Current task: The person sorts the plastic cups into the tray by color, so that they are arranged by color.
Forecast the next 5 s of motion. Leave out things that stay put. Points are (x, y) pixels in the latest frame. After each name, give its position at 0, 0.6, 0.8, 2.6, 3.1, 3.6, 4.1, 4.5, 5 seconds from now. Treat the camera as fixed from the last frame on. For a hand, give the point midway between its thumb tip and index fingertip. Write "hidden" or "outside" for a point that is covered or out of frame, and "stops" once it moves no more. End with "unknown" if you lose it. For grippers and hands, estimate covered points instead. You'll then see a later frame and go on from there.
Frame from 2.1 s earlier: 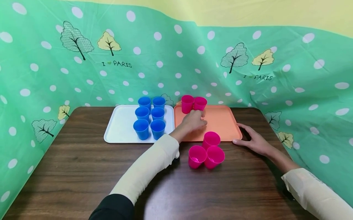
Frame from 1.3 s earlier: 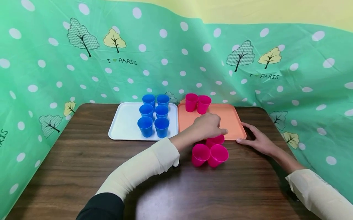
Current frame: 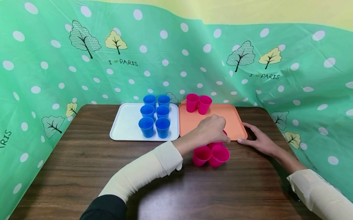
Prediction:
pink plastic cup: (218, 139) (218, 136) (218, 133) (208, 116) stops
left hand: (230, 138) (230, 133) (229, 130) (218, 111) (217, 110) (219, 117) (226, 134) (225, 143) (217, 152)

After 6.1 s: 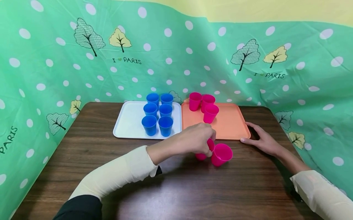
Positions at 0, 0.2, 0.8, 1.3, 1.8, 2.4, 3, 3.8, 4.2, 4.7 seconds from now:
pink plastic cup: (204, 151) (205, 145) (201, 133) (195, 123) (195, 118) (196, 114) (196, 113) hidden hidden (196, 111)
left hand: (218, 150) (218, 144) (214, 132) (207, 122) (206, 116) (206, 112) (207, 110) (212, 114) (218, 121) (228, 125)

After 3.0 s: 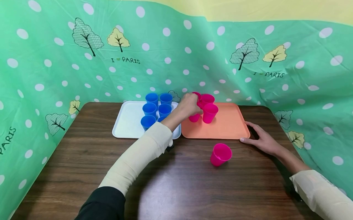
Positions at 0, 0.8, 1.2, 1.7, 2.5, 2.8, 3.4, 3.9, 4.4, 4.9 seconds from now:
pink plastic cup: (221, 155) (221, 155) (221, 155) (221, 155) (221, 155) (221, 155) (220, 154) (219, 152) (216, 140) (211, 126)
left hand: (206, 110) (211, 114) (217, 120) (227, 125) (239, 147) (237, 154) (232, 156) (229, 154) (227, 141) (222, 127)

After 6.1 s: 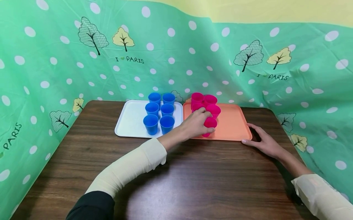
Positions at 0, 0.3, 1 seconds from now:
left hand: (219, 124) (218, 124) (205, 126)

